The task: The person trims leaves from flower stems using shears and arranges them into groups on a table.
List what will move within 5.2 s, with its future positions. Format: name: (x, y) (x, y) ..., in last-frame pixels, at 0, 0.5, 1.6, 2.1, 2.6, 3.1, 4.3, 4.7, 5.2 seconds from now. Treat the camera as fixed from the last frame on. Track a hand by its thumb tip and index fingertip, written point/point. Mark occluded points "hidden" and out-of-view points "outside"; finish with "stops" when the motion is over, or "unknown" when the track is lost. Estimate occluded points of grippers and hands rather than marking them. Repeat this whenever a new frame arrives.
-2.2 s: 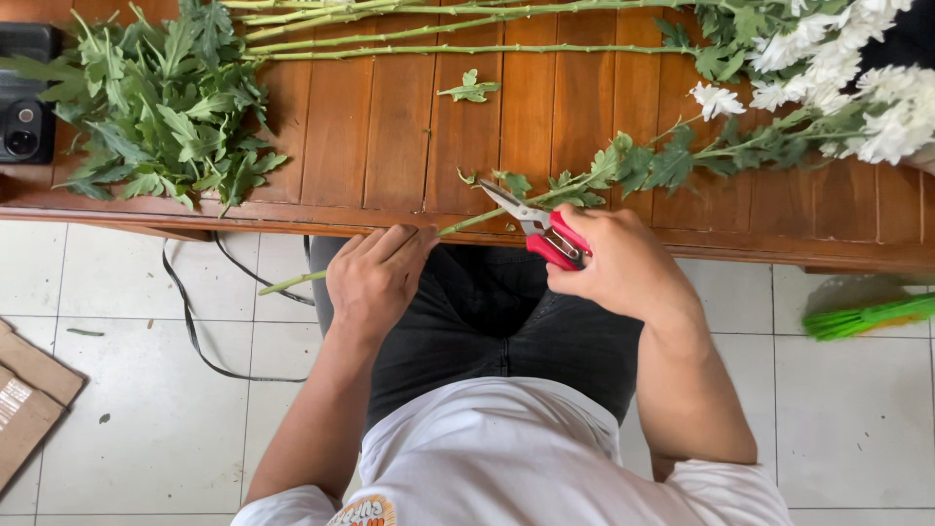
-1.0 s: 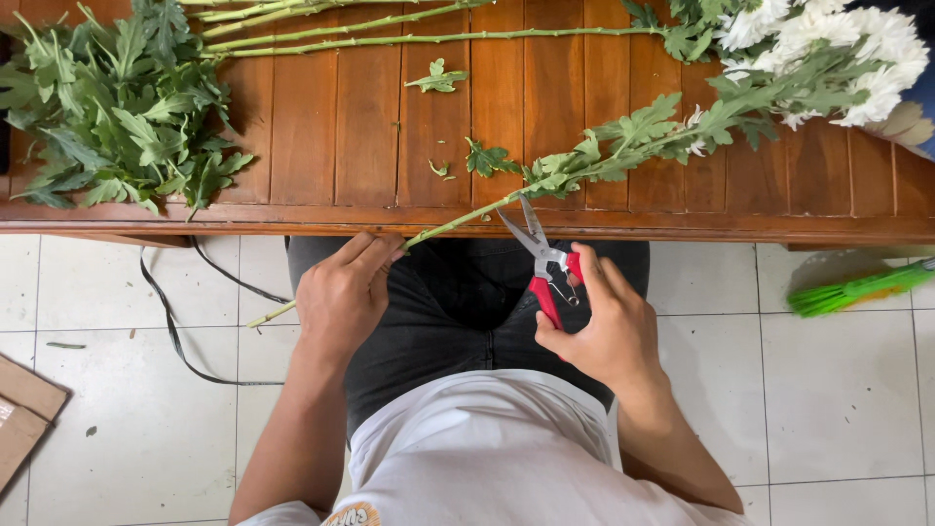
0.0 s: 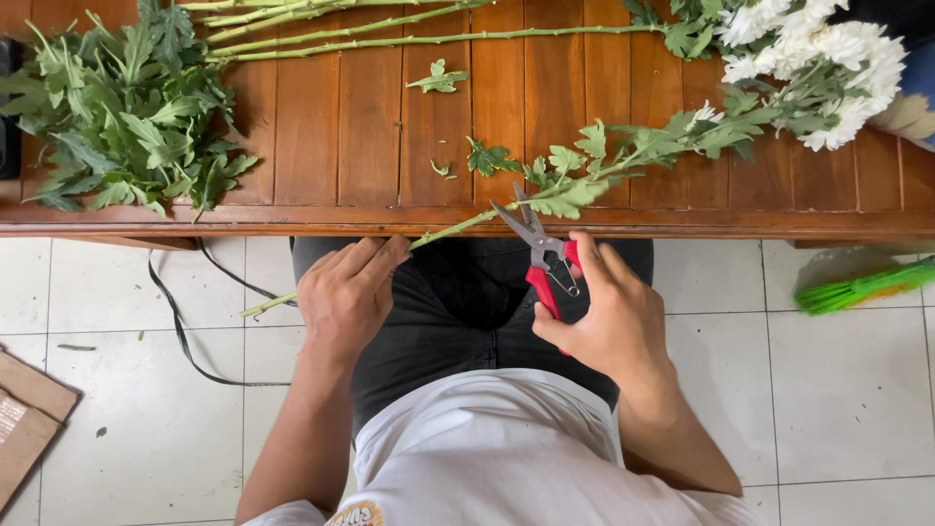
red-handled shears: (546, 253) (539, 238) (597, 248) (568, 257) (557, 254) (547, 252) (520, 187) (553, 249) (571, 271)
white chrysanthemum stem: (584, 178) (579, 168) (579, 186) (588, 138) (579, 148) (570, 152) (570, 147) (571, 180) (555, 206)
left hand: (398, 249)/(403, 250) (395, 246)/(400, 245) (419, 248)/(414, 246) (401, 241)/(405, 264) (390, 246)/(391, 265) (382, 249)/(383, 265) (383, 245)/(386, 255) (405, 245)/(403, 247) (401, 249)/(389, 247)
right hand: (536, 308)/(571, 233) (537, 288)/(556, 225) (592, 307)/(594, 219) (563, 315)/(586, 232) (553, 309)/(583, 229) (545, 307)/(573, 225) (526, 240)/(535, 174) (557, 308)/(572, 225) (573, 334)/(589, 253)

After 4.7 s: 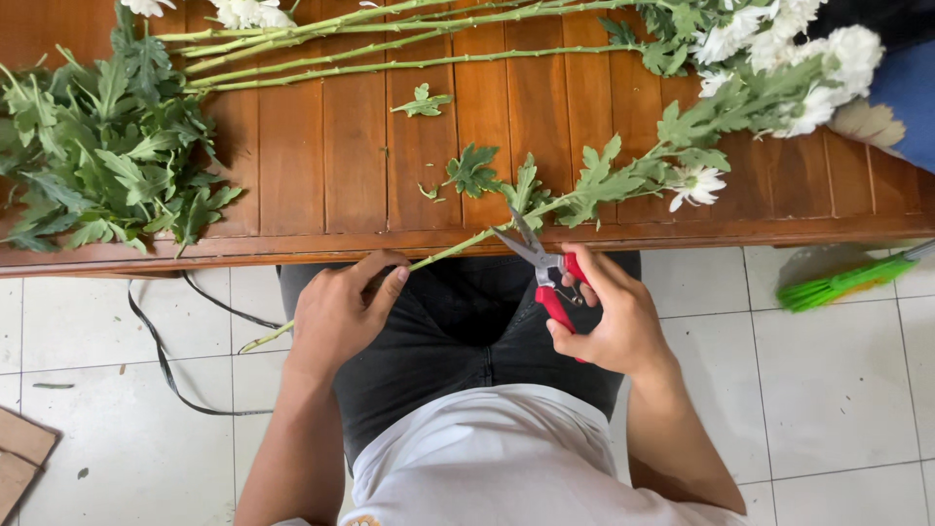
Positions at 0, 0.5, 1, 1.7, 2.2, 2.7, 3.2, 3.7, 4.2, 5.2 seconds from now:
red-handled shears: (548, 269) (567, 290) (578, 284) (549, 267) (547, 226) (535, 292) (565, 292) (551, 253) (482, 215) (560, 268)
white chrysanthemum stem: (562, 200) (548, 227) (538, 226) (537, 215) (544, 215) (548, 225) (548, 209) (551, 203) (538, 192) (539, 192)
small clump of trimmed leaves: (473, 171) (473, 171) (473, 171) (473, 171) (473, 171) (473, 171) (473, 171) (473, 171) (432, 149) (433, 153)
left hand: (400, 272)/(398, 273) (396, 277)/(384, 275) (383, 272)/(382, 268) (382, 269)/(383, 265) (387, 267)/(383, 262) (392, 279)/(383, 281) (391, 282)/(383, 275) (393, 277)/(384, 275) (379, 272)/(371, 270) (379, 267)/(370, 270)
right hand: (554, 327)/(566, 245) (572, 353)/(584, 272) (570, 346)/(599, 273) (544, 320)/(561, 262) (538, 284)/(559, 215) (532, 347)/(549, 272) (554, 344)/(586, 275) (531, 297)/(575, 251) (466, 263)/(511, 198) (550, 333)/(582, 250)

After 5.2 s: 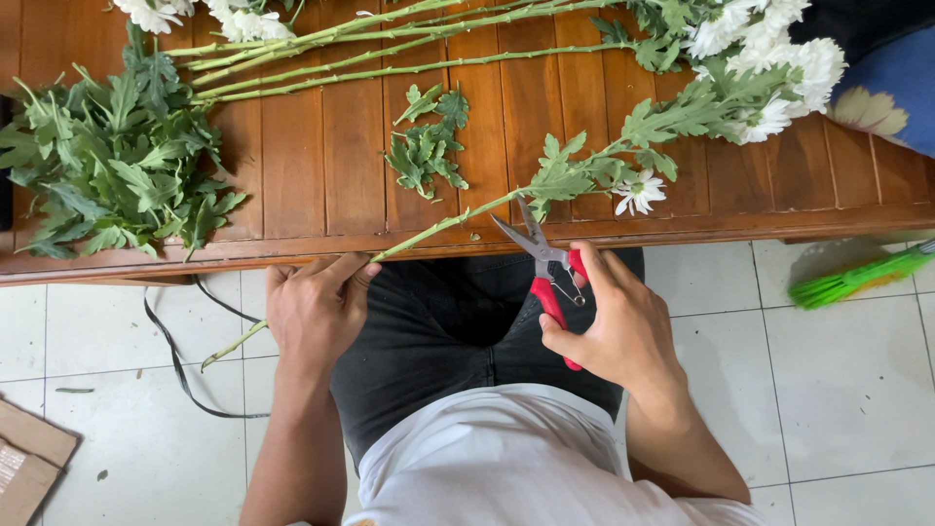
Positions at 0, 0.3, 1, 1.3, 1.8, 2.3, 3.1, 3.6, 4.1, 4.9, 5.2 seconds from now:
red-handled shears: (549, 263) (551, 251) (538, 216) (530, 178) (547, 161) (517, 124) (548, 293) (539, 289) (539, 276) (520, 189) (534, 260)
white chrysanthemum stem: (529, 188) (531, 210) (530, 198) (529, 208) (526, 206) (525, 212) (530, 198) (516, 206) (513, 210) (508, 231) (516, 231)
single narrow green leaf: hidden hidden hidden hidden hidden (481, 106) (505, 106) stops
left hand: (373, 266)/(364, 269) (381, 264)/(375, 271) (382, 269)/(376, 275) (384, 270)/(379, 274) (386, 271)/(381, 273) (379, 271)/(376, 286) (375, 284)/(375, 292) (359, 295)/(362, 305) (363, 290)/(361, 294) (386, 306)/(381, 308) (397, 300)/(388, 287)
right hand: (541, 327)/(571, 245) (538, 313)/(576, 237) (548, 267)/(556, 205) (541, 237)/(544, 175) (553, 208)/(548, 162) (518, 163)/(503, 106) (538, 353)/(559, 287) (530, 342)/(557, 282) (528, 326)/(551, 257) (506, 255)/(542, 182) (520, 314)/(546, 247)

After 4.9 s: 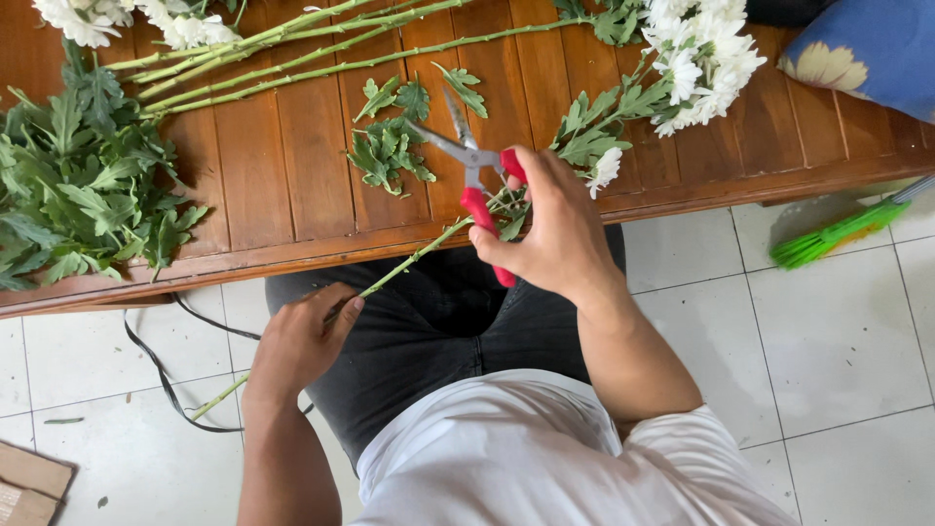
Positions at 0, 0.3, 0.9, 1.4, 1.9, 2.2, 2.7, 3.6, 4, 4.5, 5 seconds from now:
red-handled shears: (482, 168) (506, 240) (555, 248) (552, 251) (562, 246) (537, 233) (420, 107) (402, 106) stops
white chrysanthemum stem: (479, 213) (488, 212) (495, 201) (488, 195) (477, 199) (479, 199) (469, 212) (524, 214) (566, 228) (570, 176) outside
left hand: (361, 301)/(358, 303) (373, 294)/(363, 282) (474, 252)/(472, 219) (461, 218)/(473, 199) (451, 232)/(452, 199) (428, 244)/(419, 227) (430, 242)/(430, 228) (420, 257)/(433, 250) (404, 285)/(402, 262) (339, 245)/(351, 237) (243, 42)/(249, 28)
right hand: (474, 236)/(504, 158) (496, 295)/(517, 225) (535, 289)/(558, 234) (535, 297)/(555, 239) (544, 294)/(564, 233) (521, 283)/(546, 215) (412, 160)/(454, 81) (588, 226)/(584, 219) (633, 216)/(655, 194) (686, 151)/(710, 135) outside

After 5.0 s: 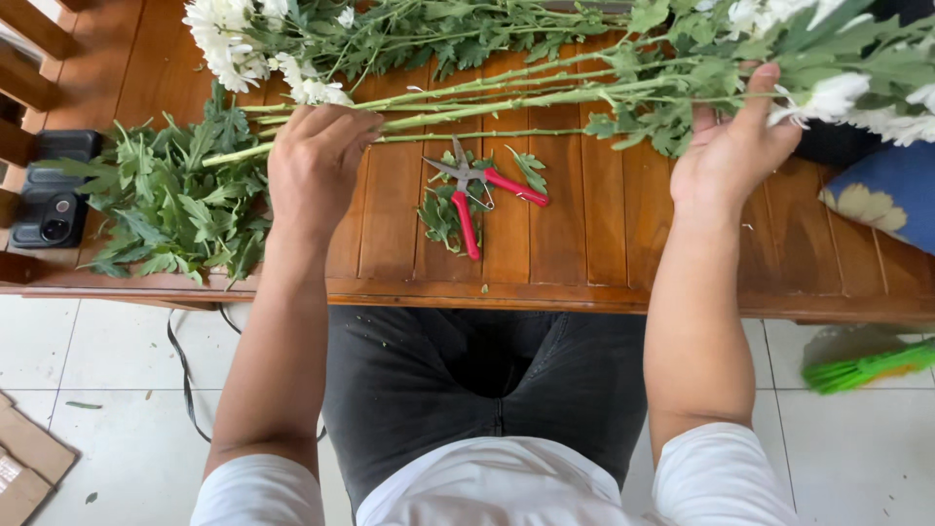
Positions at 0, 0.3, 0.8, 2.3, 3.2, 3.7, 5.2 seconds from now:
red-handled shears: (473, 184) (473, 184) (473, 184) (483, 179) (489, 160) (493, 236) (329, 398)
white chrysanthemum stem: (584, 95) (607, 139) (648, 186) (599, 246) (586, 248) stops
left hand: (369, 128)/(377, 119) (366, 163)/(375, 152) (291, 311)/(287, 286) (286, 362)/(286, 354) (276, 365)/(274, 359) (272, 364)/(269, 357) (280, 375)/(274, 366)
right hand: (769, 77)/(777, 81) (803, 103)/(823, 112) (788, 159)/(781, 143) (477, 217)/(490, 218) (531, 181)/(524, 203) (511, 331)/(496, 333) (319, 444)/(309, 402)

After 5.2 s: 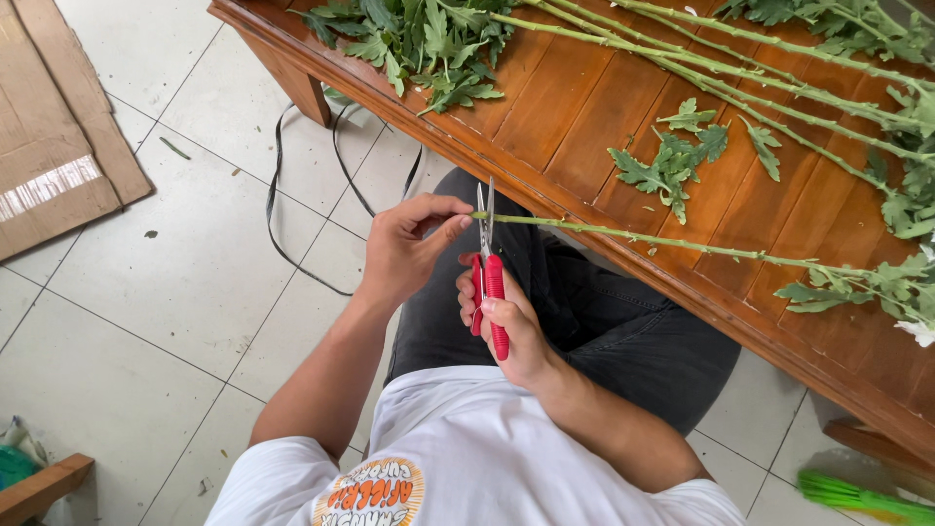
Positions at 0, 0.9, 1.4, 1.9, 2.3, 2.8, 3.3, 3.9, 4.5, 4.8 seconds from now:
red-handled shears: (486, 266) (490, 273) (496, 261) (543, 308) (639, 342) (743, 336) (766, 300) (787, 249) stops
white chrysanthemum stem: (789, 262) (792, 256) (786, 261) (813, 267) (813, 267) (810, 263) (838, 218) (816, 132) (886, 84) (854, 86)
short green stem offcut: hidden hidden hidden (581, 143) (603, 144) (606, 126) stops
left hand: (469, 220)/(468, 209) (474, 223)/(475, 216) (469, 199)/(470, 189) (592, 148)/(597, 132) (607, 161)/(622, 149) (623, 224)/(620, 210) (672, 160)/(662, 152) (692, 33)/(679, 31) outside (663, 47)/(697, 24)
right hand: (483, 303)/(462, 260) (472, 312)/(468, 273) (492, 292)/(474, 260) (551, 346)/(533, 294) (628, 390)/(646, 320) (723, 381)/(780, 324) (746, 340)/(814, 287) outside outside (920, 164)/(929, 148)

